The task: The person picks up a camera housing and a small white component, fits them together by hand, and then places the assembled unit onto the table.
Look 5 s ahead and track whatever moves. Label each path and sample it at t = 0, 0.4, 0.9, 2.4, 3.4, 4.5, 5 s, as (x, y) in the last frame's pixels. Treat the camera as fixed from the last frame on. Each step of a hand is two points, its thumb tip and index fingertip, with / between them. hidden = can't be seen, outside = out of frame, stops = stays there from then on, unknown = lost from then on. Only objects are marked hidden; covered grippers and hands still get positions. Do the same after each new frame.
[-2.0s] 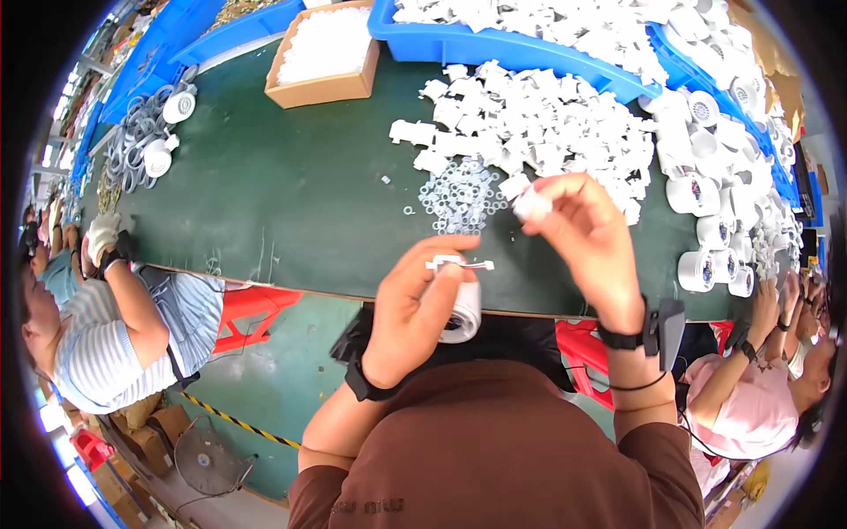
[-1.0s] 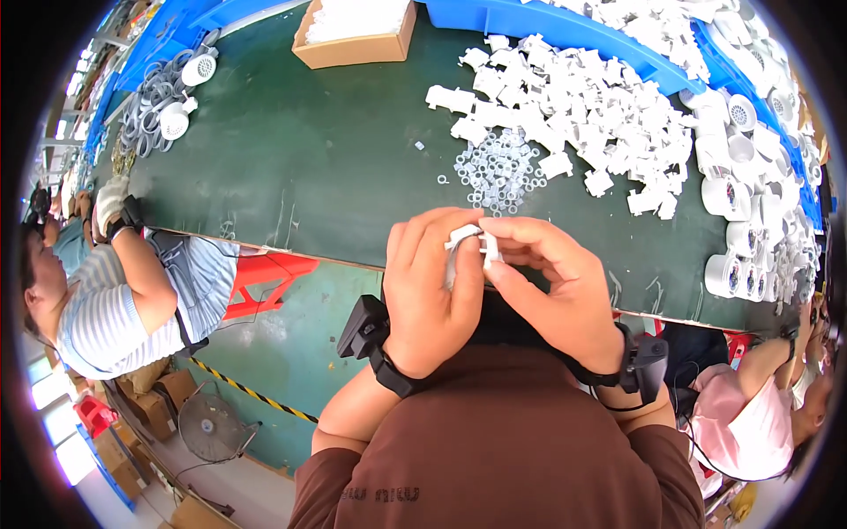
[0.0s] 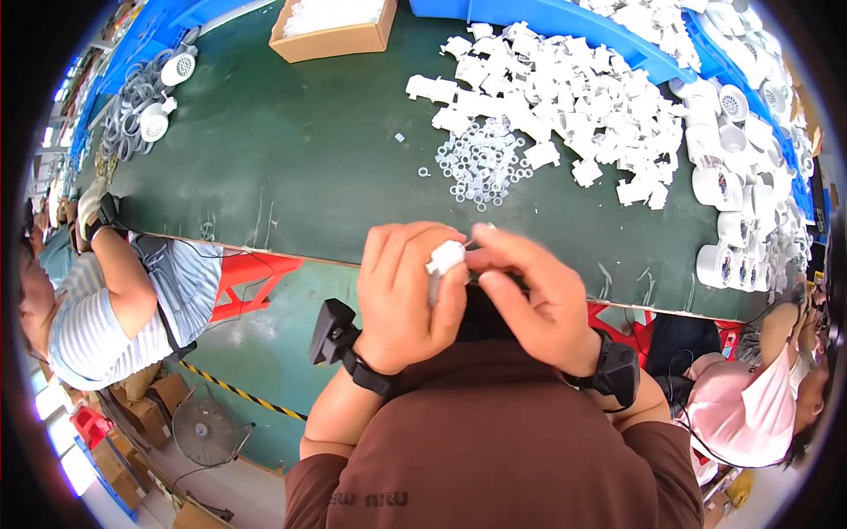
white camera housing: (441, 278) (439, 266) (464, 266) (234, 144) (191, 100) stops
white camera housing: (713, 266) (713, 266) (713, 266) (713, 266) (461, 267) (466, 268) (480, 287)
small white plastic bracket: (449, 255) (456, 243) (480, 248) (242, 111) hidden hidden hidden
small white plastic bracket: (541, 155) (541, 155) (541, 155) (541, 155) (541, 155) (542, 156) (523, 214)
small translucent ring: hidden (500, 195) (486, 244) hidden hidden hidden hidden
left hand: (456, 262)/(452, 234) (458, 252)/(457, 224) (474, 258)/(481, 227) (298, 194)/(251, 158) (483, 263)/(470, 218) (459, 245)/(468, 237) (477, 248)/(488, 249)
right hand: (495, 269)/(489, 241) (518, 196)/(513, 186) (509, 255)/(498, 242) (685, 237)/(712, 223) (497, 257)/(483, 207) (546, 183)/(529, 158) (537, 222)/(523, 177)

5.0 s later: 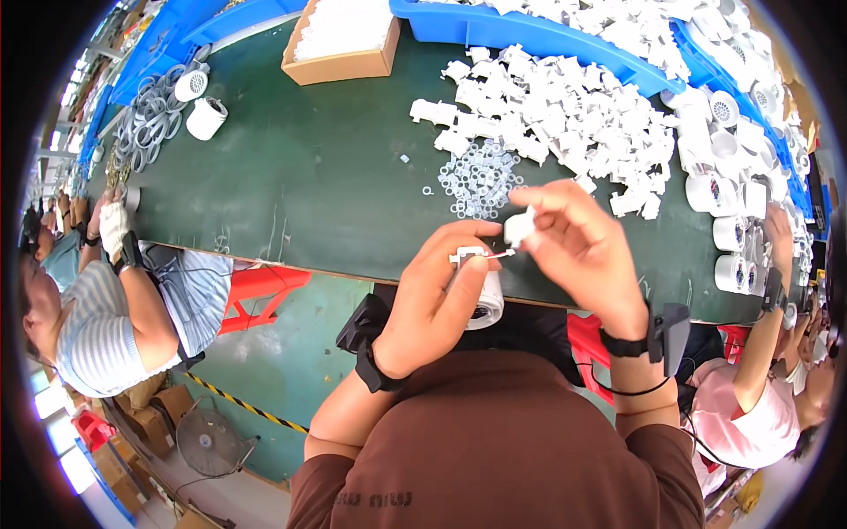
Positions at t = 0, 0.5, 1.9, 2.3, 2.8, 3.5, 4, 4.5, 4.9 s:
white camera housing: (482, 299) (467, 291) (446, 285) (460, 285) (467, 286) (455, 291) (253, 176) (188, 170) (188, 170)
small white plastic bracket: (520, 229) (505, 254) (467, 264) (480, 264) (479, 271) (473, 265) hidden hidden hidden
small translucent ring: hidden hidden hidden (524, 188) (485, 268) (481, 261) hidden hidden hidden
left hand: (478, 261)/(489, 262) (462, 259)/(471, 258) (468, 277)/(466, 248) (472, 277)/(480, 248) (477, 277)/(481, 249) (473, 275)/(466, 265) (284, 212)/(263, 181) (333, 225)/(326, 195) (357, 229)/(352, 198)
right hand: (534, 236)/(519, 194) (511, 278)/(493, 240) (490, 270)/(485, 259) (534, 198)/(536, 186) (503, 271)/(492, 261) (495, 261)/(483, 248) (635, 226)/(648, 211) (729, 240)/(736, 237) (705, 226)/(730, 210)

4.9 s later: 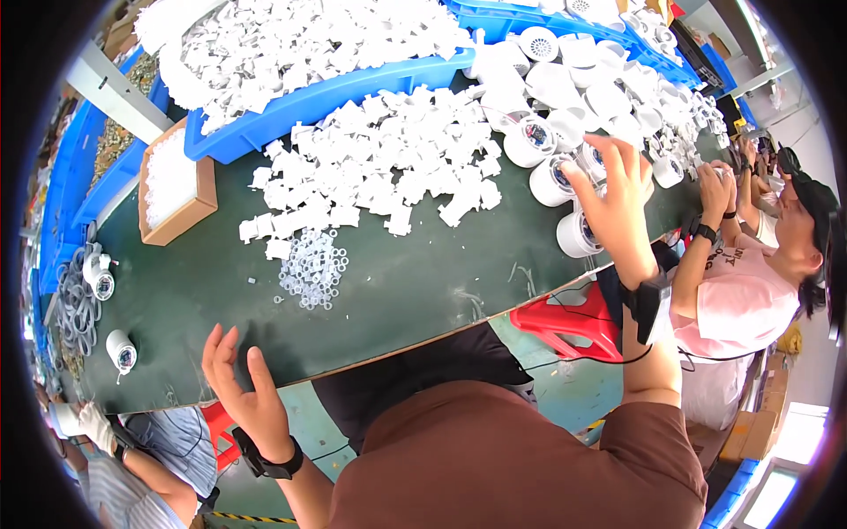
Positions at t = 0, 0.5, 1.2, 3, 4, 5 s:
white camera housing: (529, 140) (540, 130) (321, 357) (334, 389) (295, 378) (288, 376)
small white plastic bracket: hidden hidden hidden (361, 328) (335, 348) (329, 348)
left hand: (249, 353)/(233, 331) (269, 369)/(255, 349) (348, 351)/(311, 317) (351, 357)/(363, 347) (321, 352)/(306, 323) (328, 362)/(316, 330)
right hand: (565, 172)/(585, 139) (536, 141)/(561, 111) (374, 369)/(349, 321) (378, 337)/(346, 311) (348, 365)/(319, 328) (343, 361)/(325, 334)

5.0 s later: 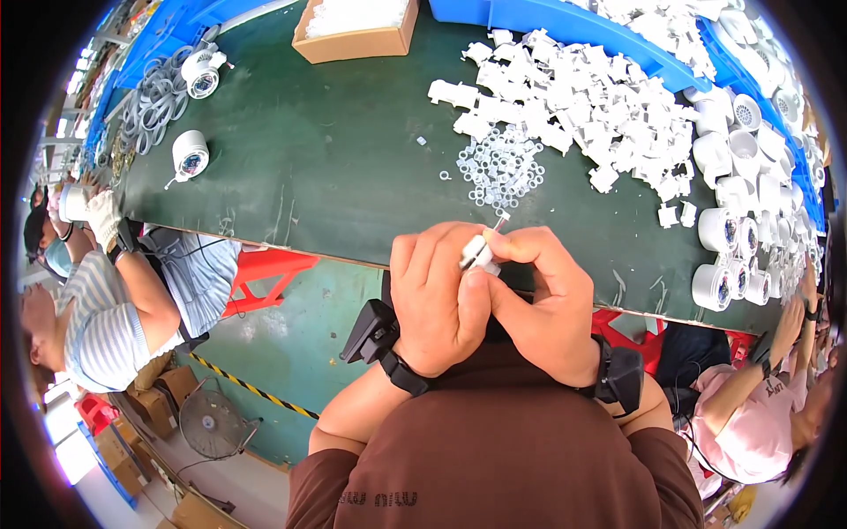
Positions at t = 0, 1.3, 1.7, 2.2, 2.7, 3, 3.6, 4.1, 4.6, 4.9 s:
white camera housing: (474, 264) (483, 287) (483, 284) (486, 281) (485, 279) (304, 182) (200, 110) stops
white camera housing: (711, 286) (711, 286) (711, 286) (711, 286) (711, 286) (711, 286) (665, 274) (496, 280) stops
small translucent ring: hidden (526, 182) (501, 263) (499, 258) (498, 252) hidden hidden hidden hidden hidden
left hand: (479, 269)/(480, 229) (486, 273)/(493, 248) (490, 276)/(495, 248) (494, 271)/(493, 251) (483, 265)/(483, 254) (333, 198)/(297, 156) (479, 282)/(496, 233) (504, 279)/(507, 239) (482, 261)/(492, 246) (498, 266)/(501, 254)
right hand: (484, 276)/(492, 239) (534, 193)/(531, 178) (517, 270)/(505, 261) (512, 258)/(505, 249) (505, 253)/(493, 239) (618, 249)/(638, 229) (648, 305)/(687, 254) (535, 295)/(549, 223) (516, 264)/(516, 253) (517, 272)/(519, 261)

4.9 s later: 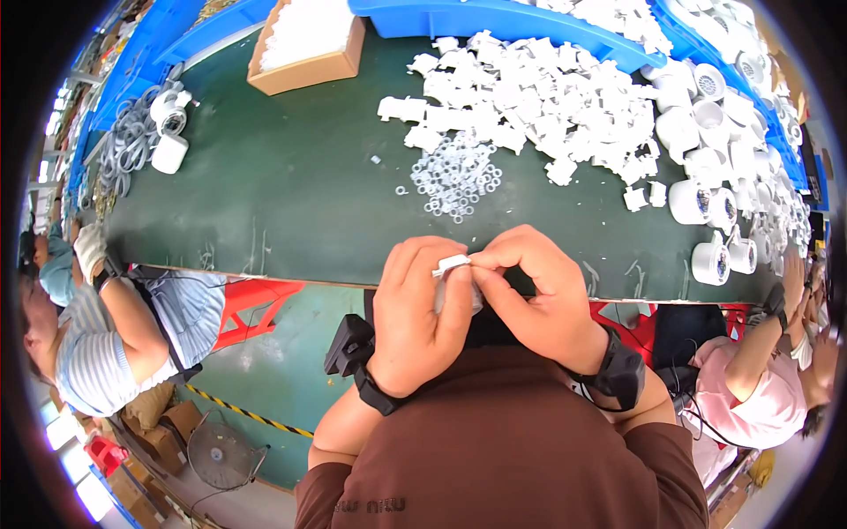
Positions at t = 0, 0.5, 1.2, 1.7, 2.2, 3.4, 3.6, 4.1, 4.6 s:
white camera housing: (458, 290) (458, 289) (440, 284) (439, 275) (445, 272) (434, 288) (448, 290) (450, 292) (455, 293)
small white plastic bracket: (561, 171) (558, 177) (492, 271) (457, 262) (456, 263) (450, 263) (467, 265) (471, 267) (467, 273)
small translucent ring: hidden hidden hidden hidden hidden hidden hidden (505, 202) (477, 271)
left hand: (461, 273)/(463, 260) (454, 264)/(456, 261) (434, 260)/(444, 247) (443, 272)/(448, 237) (453, 275)/(457, 244) (452, 276)/(448, 249) (466, 278)/(465, 250) (470, 280)/(468, 248) (465, 284)/(463, 254)
right hand: (480, 276)/(478, 266) (573, 193)/(555, 170) (499, 293)/(482, 248) (459, 286)/(459, 242) (460, 285)/(461, 248) (518, 220)/(510, 213) (522, 199)/(516, 189) (512, 204)/(517, 203) (489, 277)/(477, 263)

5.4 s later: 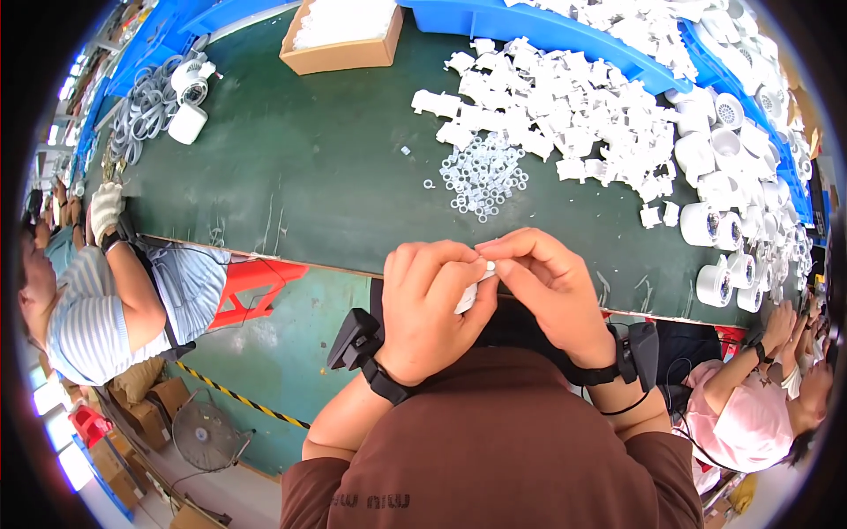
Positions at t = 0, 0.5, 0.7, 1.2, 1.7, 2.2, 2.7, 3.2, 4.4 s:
white camera housing: (467, 295) (294, 184) (261, 132) stops
white camera housing: (700, 224) (700, 224) (693, 220) (601, 246) (482, 280) (475, 281) (476, 285) (478, 302) (455, 267)
small white plastic bracket: (483, 271) (297, 150) (255, 106) stops
small white plastic bracket: hidden hidden (563, 169) (563, 169) (563, 169) (563, 169) (562, 171) (537, 220) (474, 258)
left hand: (477, 280)/(476, 270) (322, 233)/(268, 185) (399, 248)/(386, 200) (473, 287)/(474, 243) (489, 287)/(493, 241) (469, 262)/(479, 250) (481, 263)/(481, 255) (485, 272)/(492, 266) (456, 266)/(461, 226)
right hand: (500, 267)/(485, 256) (667, 219)/(694, 200) (684, 228)/(711, 214) (592, 286)/(636, 226) (509, 288)/(507, 227) (501, 267)/(498, 255) (573, 186)/(567, 164) (539, 234)/(543, 195) (473, 281)/(477, 243)

